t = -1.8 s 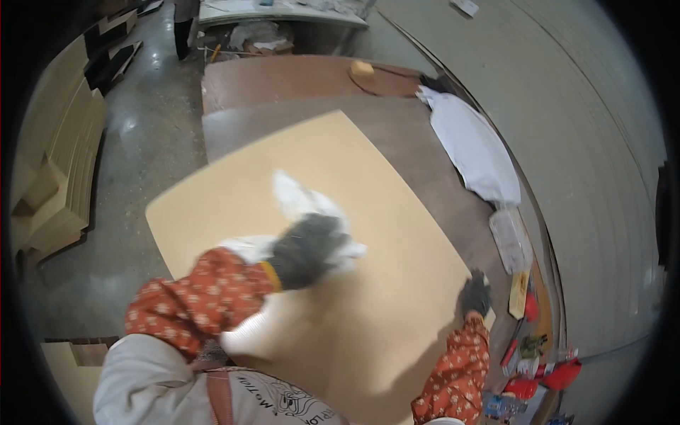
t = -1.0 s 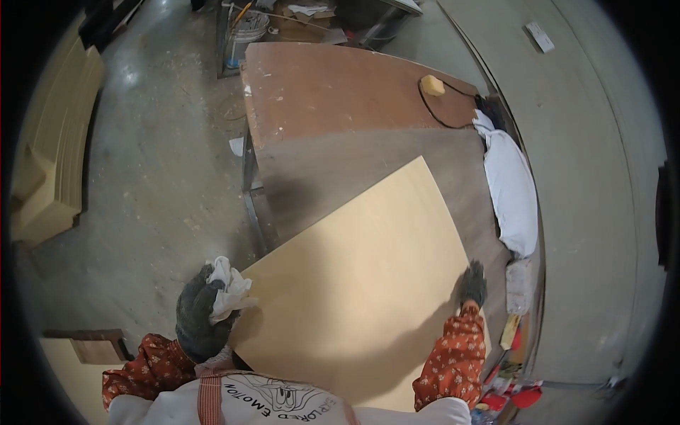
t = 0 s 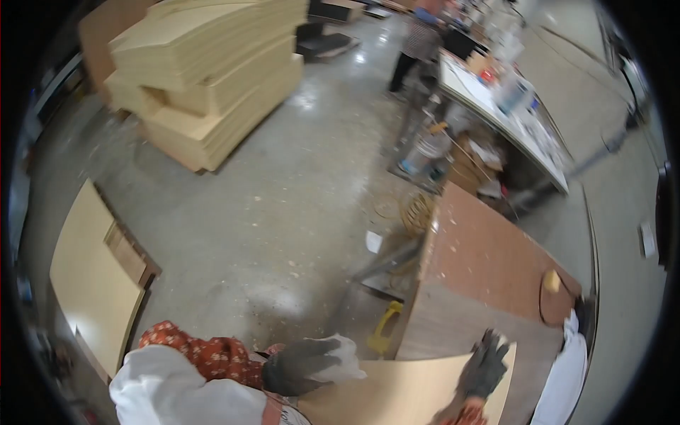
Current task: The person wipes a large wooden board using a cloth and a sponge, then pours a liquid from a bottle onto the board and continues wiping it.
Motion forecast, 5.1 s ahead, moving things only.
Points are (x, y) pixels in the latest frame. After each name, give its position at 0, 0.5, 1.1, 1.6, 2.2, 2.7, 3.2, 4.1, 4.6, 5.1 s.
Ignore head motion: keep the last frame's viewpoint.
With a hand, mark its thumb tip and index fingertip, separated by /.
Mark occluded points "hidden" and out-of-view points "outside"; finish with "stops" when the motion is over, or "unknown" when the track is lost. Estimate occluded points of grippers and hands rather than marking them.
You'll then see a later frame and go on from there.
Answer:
white cloth: (340, 359) (346, 353) (317, 387) (295, 409) (299, 422) outside (227, 376) (183, 300) (280, 249) (308, 209)
sanding sponge block: (495, 340) (432, 338) (383, 325) (368, 331) (410, 352) (370, 355) (352, 377) (366, 378) (481, 354) (486, 356)
left hand: (338, 377)/(350, 361) (342, 365)/(346, 339) (328, 406)/(324, 387) (327, 406)/(328, 398) outside/(332, 424) outside outside (191, 287)/(196, 284) (281, 253)/(278, 247) (311, 206)/(309, 206)
right hand: (482, 347)/(496, 333) (418, 353)/(426, 333) (374, 345)/(375, 321) (358, 350)/(359, 327) (395, 366)/(405, 348) (347, 372)/(365, 350) (322, 390)/(343, 373) (336, 384)/(363, 373) (468, 351)/(485, 349) (469, 356)/(487, 351)

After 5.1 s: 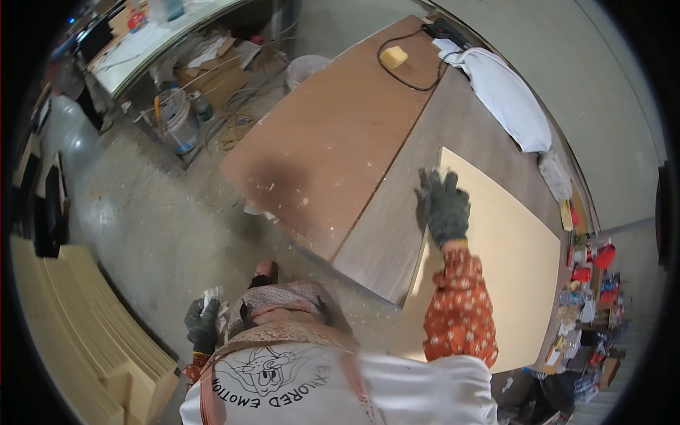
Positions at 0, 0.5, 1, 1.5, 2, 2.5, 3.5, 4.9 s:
white cloth: (216, 305) (327, 222) (372, 233) (369, 245) (371, 254) (373, 274) (371, 273) (439, 156)
sanding sponge block: (437, 177) (436, 213) (440, 148) (438, 151) (440, 157) (451, 159) (459, 182) (429, 252)
left hand: (213, 302)/(212, 302) (348, 285)/(368, 278) (396, 307)/(413, 285) (400, 302)/(409, 297) (420, 302)/(425, 309) (409, 303)/(415, 308) (419, 300)/(427, 310) (461, 191)/(473, 177)
right hand: (426, 193)/(433, 173) (418, 232)/(428, 208) (431, 163)/(436, 142) (433, 170)/(434, 144) (427, 176)/(437, 155) (439, 173)/(449, 160) (447, 189)/(470, 185) (409, 254)/(429, 239)

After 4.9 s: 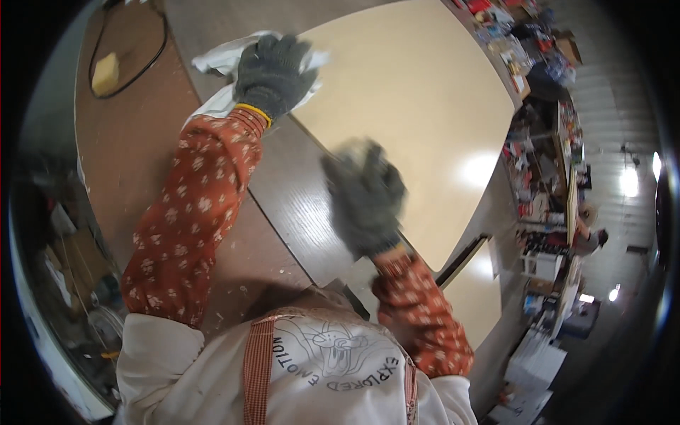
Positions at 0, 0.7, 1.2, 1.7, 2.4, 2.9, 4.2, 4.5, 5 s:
white cloth: (250, 69) (265, 64) (265, 60) (336, 98) (337, 98) stops
sanding sponge block: (354, 159) (377, 193) (422, 235) (440, 243) (404, 227) (403, 221) (437, 249) (424, 270) (427, 253)
left hand: (309, 68)/(305, 43) (303, 69)/(300, 48) (295, 66)/(293, 46) (361, 116)/(364, 92) (357, 115)/(362, 93) (360, 117)/(366, 94) (361, 113)/(364, 92) (367, 119)/(369, 100) (364, 116)/(368, 93)
right hand: (342, 180)/(341, 151) (352, 213)/(368, 188) (400, 245)/(417, 230) (418, 250)/(434, 238) (387, 240)/(400, 229) (389, 237)/(396, 221) (409, 253)/(440, 248) (409, 264)/(431, 266) (407, 258)/(433, 255)

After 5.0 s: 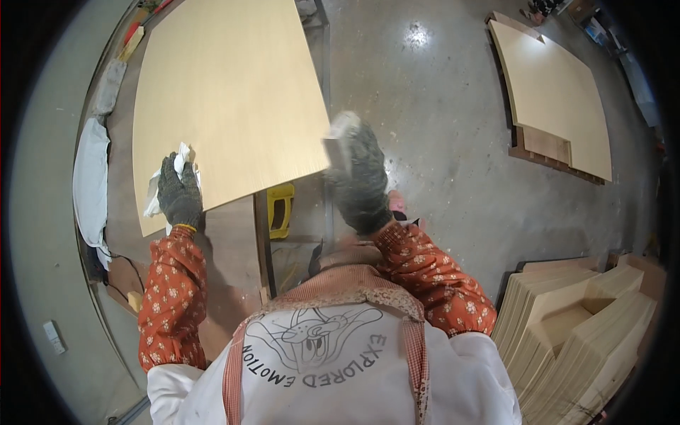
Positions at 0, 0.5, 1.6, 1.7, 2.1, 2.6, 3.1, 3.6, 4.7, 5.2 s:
white cloth: (170, 184) (173, 183) (166, 204) (168, 202) (165, 211) (246, 76) (247, 109) (279, 174) (301, 166) (306, 166)
sanding sponge block: (341, 138) (348, 137) (291, 58) (291, 39) (265, 15) outside outside outside (229, 57) (220, 79)
left hand: (187, 160)/(173, 152) (190, 165)/(177, 155) (185, 184)/(176, 175) (186, 185)/(176, 174) (176, 187)/(163, 182) (287, 49)/(263, 40) (260, 74)/(245, 80) (278, 140)/(249, 150) (316, 131)/(277, 124) (315, 121)/(279, 114)
right hand: (332, 167)/(344, 134) (343, 161)/(347, 136) (316, 88)/(291, 65) (313, 72)/(288, 52) (282, 34)/(266, 28) outside outside (303, 5)/(282, 10) (256, 62)/(234, 73) (244, 80)/(225, 95)

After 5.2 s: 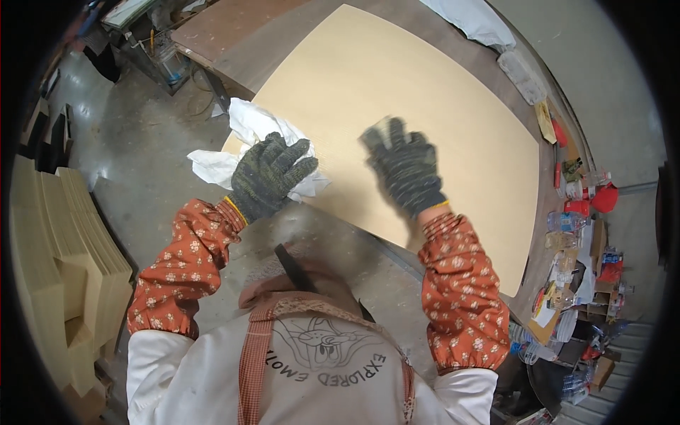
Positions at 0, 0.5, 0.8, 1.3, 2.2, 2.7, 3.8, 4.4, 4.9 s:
white cloth: (255, 151) (262, 150) (295, 173) (391, 183) (329, 133) (247, 166) (198, 269) (194, 245) (201, 247)
sanding sponge block: (381, 135) (391, 220) (455, 255) (542, 279) (545, 274) stops
thin dark scraper blade: (529, 273) (529, 273) (529, 273) (529, 273) (490, 291) (454, 211) (338, 58) (344, 78) (453, 149)
left hand: (290, 184)/(311, 160) (299, 186)/(312, 158) (312, 210)/(333, 182) (408, 241)/(445, 225) (343, 170)/(369, 145) (257, 177)/(255, 139) (203, 274)/(195, 261) (200, 248)/(192, 239) (207, 252)/(200, 243)
right hand: (376, 157)/(373, 133) (383, 242)/(384, 217) (439, 267)/(452, 248) (543, 271)/(558, 266) (500, 311)/(501, 300) (462, 218)/(461, 207) (340, 74)/(344, 65) (341, 84)/(343, 74) (450, 150)/(456, 146)

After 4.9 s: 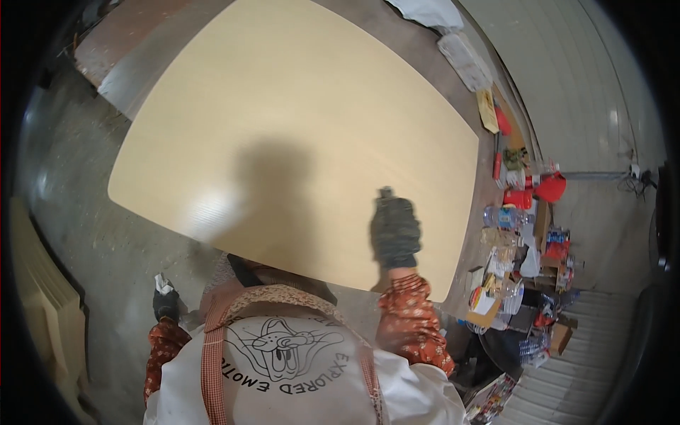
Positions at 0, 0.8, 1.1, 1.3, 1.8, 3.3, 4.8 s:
white cloth: (164, 285) (164, 307) (234, 218) (399, 235) (319, 83) (321, 220) (219, 179)
thin dark scraper blade: (384, 192) (433, 177) (436, 182) (454, 216) (438, 228) (453, 246) hidden
left hand: (171, 288)/(162, 280) (146, 289)/(132, 286) (272, 226)/(259, 190) (417, 281)/(428, 265) (340, 88)/(334, 75) (346, 227)/(343, 205) (231, 186)/(216, 167)
right hand: (380, 202)/(386, 195) (441, 185)/(443, 185) (442, 194)/(445, 187) (458, 228)/(464, 223) (448, 246)/(457, 241) (480, 204)/(502, 212) (263, 198)/(244, 157)

